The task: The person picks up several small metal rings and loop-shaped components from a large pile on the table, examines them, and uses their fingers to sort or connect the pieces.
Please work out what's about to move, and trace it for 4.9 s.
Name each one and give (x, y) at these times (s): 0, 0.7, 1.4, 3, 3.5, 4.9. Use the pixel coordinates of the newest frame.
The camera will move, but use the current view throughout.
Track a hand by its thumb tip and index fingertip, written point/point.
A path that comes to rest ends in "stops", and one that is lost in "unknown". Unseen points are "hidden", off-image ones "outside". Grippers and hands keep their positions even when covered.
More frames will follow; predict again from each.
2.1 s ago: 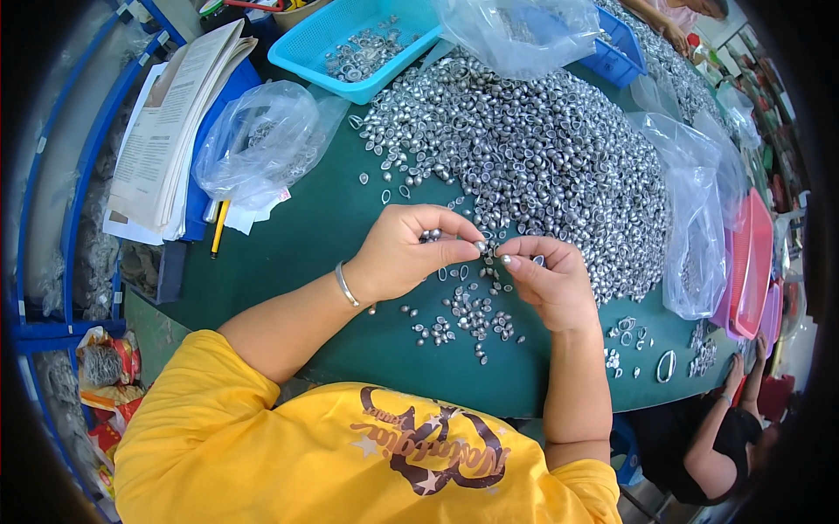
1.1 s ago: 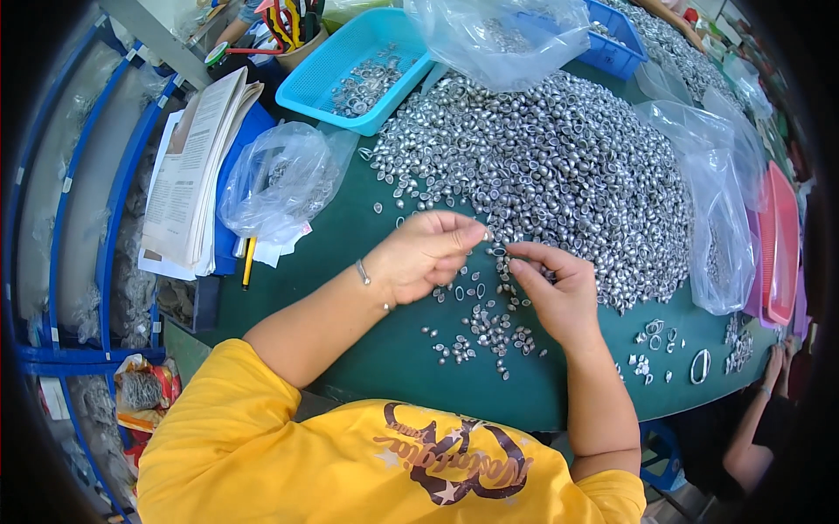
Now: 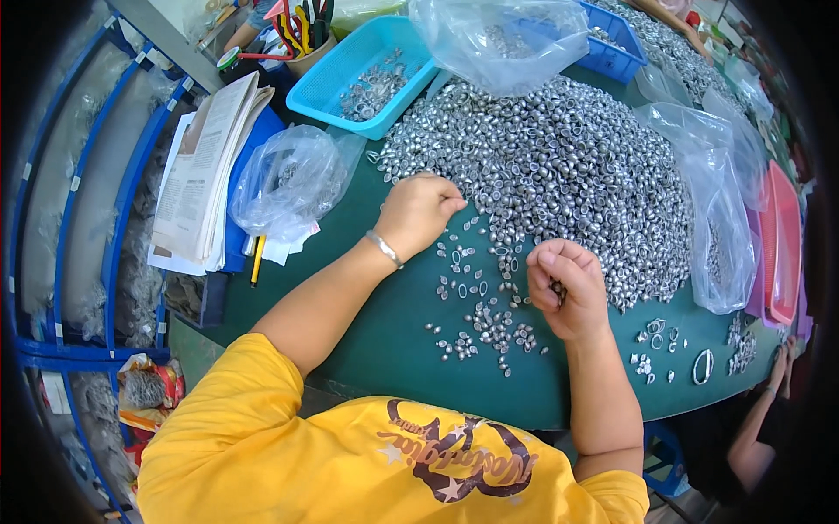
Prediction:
handful of small silver metal pieces: hidden hidden (452, 255) (434, 296) (455, 333) hidden
small bunch of silver metal caps: (558, 290) (553, 285) (553, 286) (527, 270) (488, 219) (445, 200)
left hand: (464, 202)/(456, 201) (486, 209)/(472, 208) (474, 236)/(490, 250) (454, 264)/(465, 270) (473, 299)/(472, 324) unknown
right hand: (546, 253)/(533, 262) (542, 250)/(531, 258) (540, 252)/(531, 259) (513, 227)/(498, 244) (457, 220)/(460, 226) (423, 207)/(416, 202)

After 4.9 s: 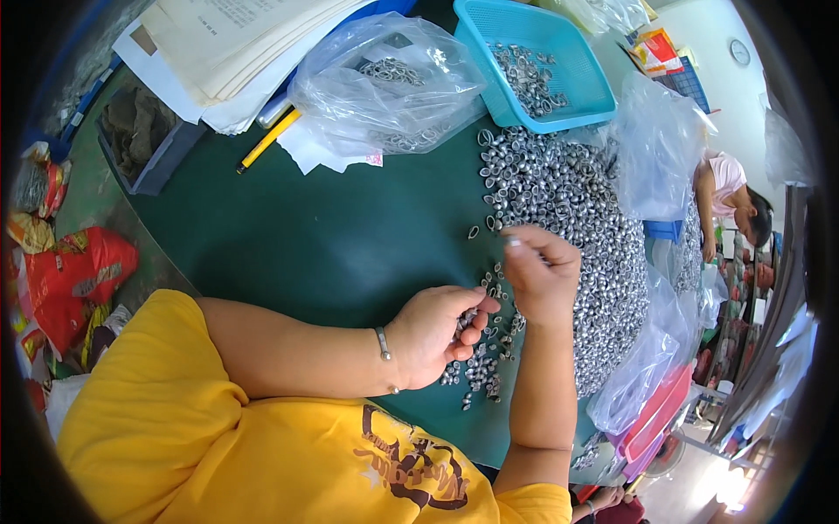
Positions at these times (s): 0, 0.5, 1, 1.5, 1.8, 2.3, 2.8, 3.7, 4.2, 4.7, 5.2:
handful of small silver metal pieces: hidden (467, 331) (462, 318) (458, 311) (460, 323) (458, 326) (458, 326) (458, 327) (460, 327) stops
small bunch of silver metal caps: (543, 258) (552, 271) (560, 284) hidden hidden hidden hidden hidden hidden hidden hidden
small oval silver metal cap: hidden hidden hidden hidden hidden hidden hidden (517, 236) (521, 258) (505, 279) (502, 291)
right hand: (514, 242)/(513, 233) (505, 201)/(505, 200) (575, 254)/(564, 246) (507, 269)/(506, 254) (505, 241)/(508, 225) (539, 267)/(534, 257) (533, 271)/(534, 258) (530, 241)/(524, 239) (518, 261)/(525, 259) (505, 284)/(515, 281) (500, 296)/(511, 289)

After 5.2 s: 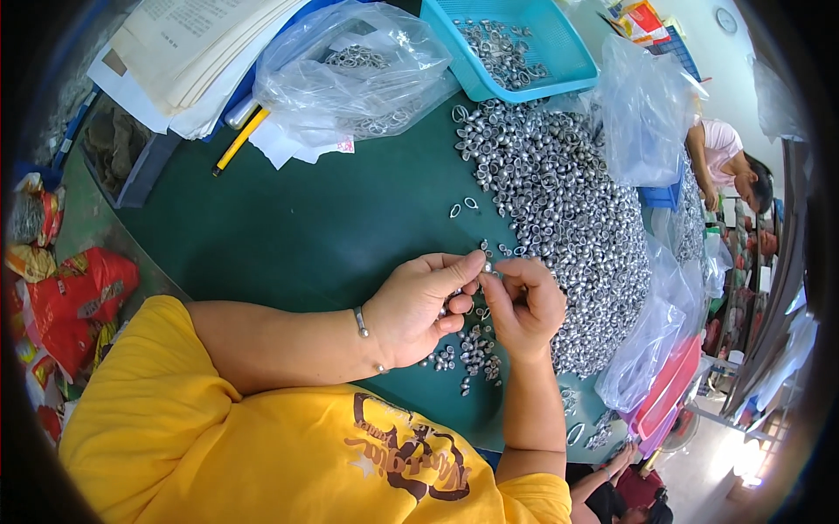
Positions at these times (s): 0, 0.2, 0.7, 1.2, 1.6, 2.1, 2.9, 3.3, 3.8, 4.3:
left hand: (476, 250)/(472, 274) (468, 248)/(468, 275) (466, 256)/(468, 283) (467, 259)/(469, 288) (467, 263)/(469, 288) stops
right hand: (487, 273)/(497, 264) (500, 272)/(509, 259) (489, 183)/(489, 179) (490, 172)/(496, 176) (506, 208)/(504, 201) (458, 179)/(465, 175) (478, 162)/(481, 164) (494, 177)/(489, 171) (481, 169)/(485, 162) (514, 173)/(512, 168)

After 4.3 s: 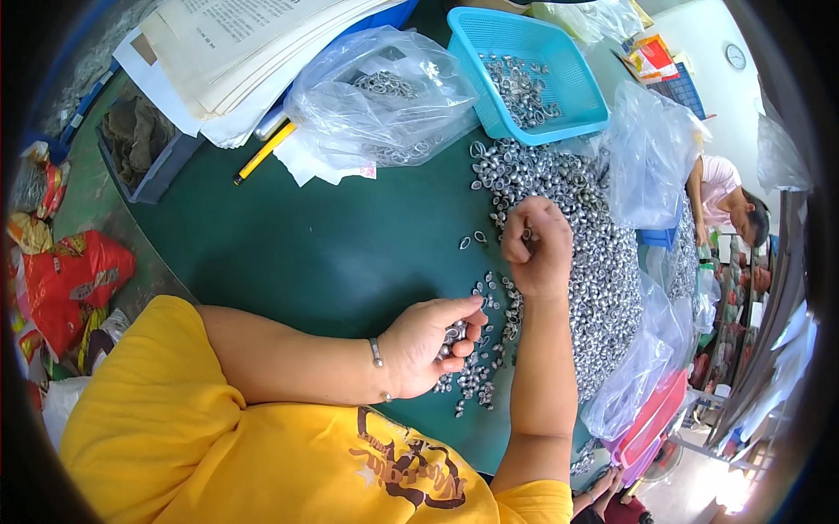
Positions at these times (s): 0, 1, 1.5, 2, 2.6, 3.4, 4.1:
handful of small silver metal pieces: (451, 338) (452, 338) (452, 335) (452, 333) (452, 320) (455, 327) (454, 331)
left hand: (474, 298)/(475, 322) (476, 299)/(474, 322) (475, 298)/(472, 322) (473, 290)/(477, 313) (475, 276)/(475, 303) (473, 296)/(488, 311) (476, 301)/(489, 315)
right hand: (523, 211)/(522, 206) (506, 190)/(505, 186) (493, 191)/(494, 182) (506, 227)/(501, 232) (496, 221)/(496, 211) (498, 221)/(488, 229) (483, 166)/(486, 169)

